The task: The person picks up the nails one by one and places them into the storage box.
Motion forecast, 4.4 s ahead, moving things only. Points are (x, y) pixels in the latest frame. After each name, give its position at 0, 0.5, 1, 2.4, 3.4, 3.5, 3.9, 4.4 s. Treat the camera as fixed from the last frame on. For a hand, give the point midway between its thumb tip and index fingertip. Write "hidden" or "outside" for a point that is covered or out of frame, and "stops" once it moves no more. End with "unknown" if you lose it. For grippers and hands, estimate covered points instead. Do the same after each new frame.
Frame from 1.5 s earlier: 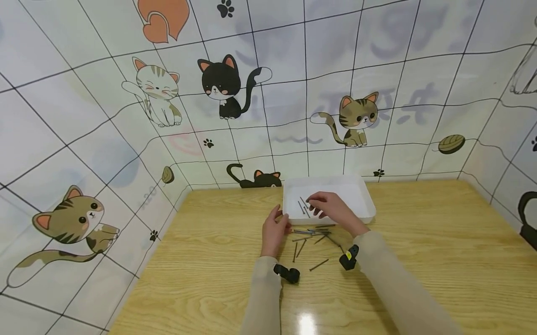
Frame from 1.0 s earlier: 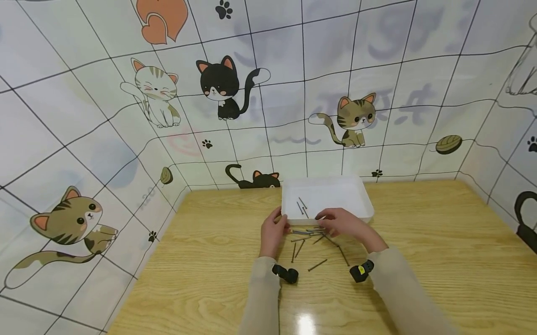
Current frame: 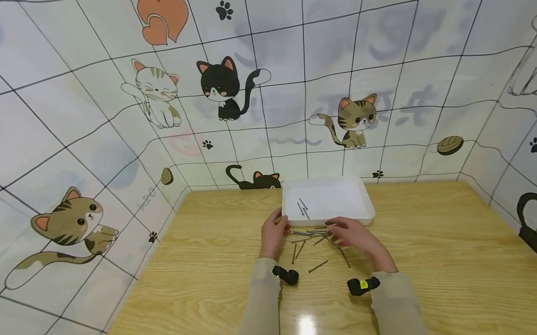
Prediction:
right hand: (331, 226) (334, 230) (337, 234) (337, 249) (341, 241) (341, 240) (340, 238) (333, 233)

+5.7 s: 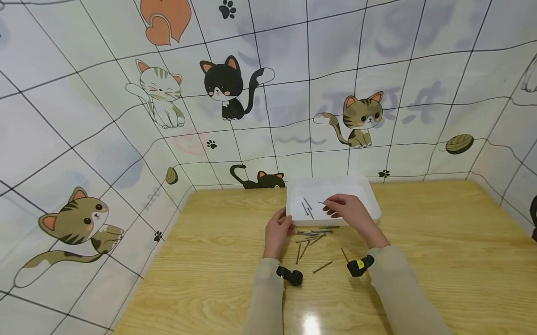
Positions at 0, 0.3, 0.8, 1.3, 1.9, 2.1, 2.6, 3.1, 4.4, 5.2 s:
gray metal nail: (324, 204) (319, 198) (314, 200) (312, 205) (313, 205) (313, 205) (308, 207) stops
right hand: (328, 203) (323, 199) (317, 198) (315, 202) (317, 206) (317, 207) (317, 209) (319, 203) (338, 223) (342, 236)

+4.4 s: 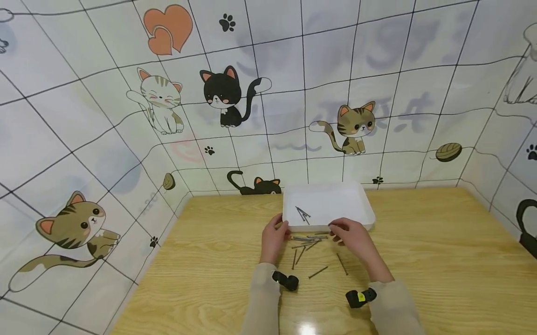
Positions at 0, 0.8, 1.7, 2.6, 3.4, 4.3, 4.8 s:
dark metal nail: (342, 264) (342, 264) (342, 264) (342, 264) (342, 264) (331, 266) (330, 267)
right hand: (333, 227) (337, 240) (330, 253) (326, 254) (323, 263) (335, 269) (335, 269)

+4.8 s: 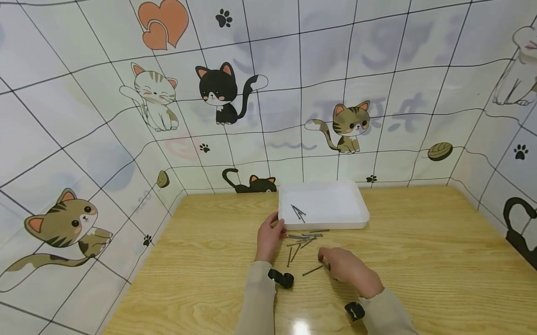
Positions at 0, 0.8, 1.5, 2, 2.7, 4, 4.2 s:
dark metal nail: (326, 264) (328, 255) (333, 248) (328, 240) (319, 204) (313, 203) (311, 205)
right hand: (331, 266) (333, 259) (337, 250) (332, 239) (322, 203) (316, 207) (317, 210)

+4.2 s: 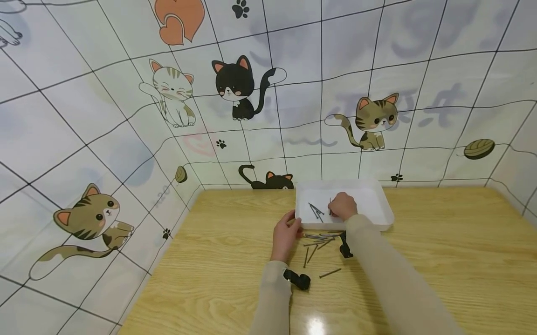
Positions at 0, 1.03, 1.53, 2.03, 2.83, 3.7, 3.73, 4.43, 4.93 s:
right hand: (336, 210) (333, 203) (334, 198) (336, 205) (336, 223) (337, 231) (336, 231) (334, 241) (327, 248)

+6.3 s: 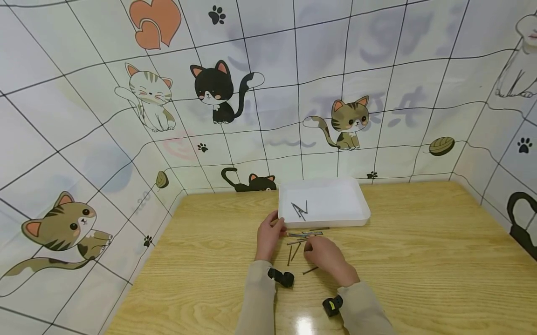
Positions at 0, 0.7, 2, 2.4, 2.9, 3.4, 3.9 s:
gray metal nail: (305, 242) (307, 241) (309, 240) (312, 240) (312, 238) (314, 243) (315, 248)
right hand: (308, 253) (314, 248) (321, 243) (325, 244) (324, 241) (325, 246) (325, 250)

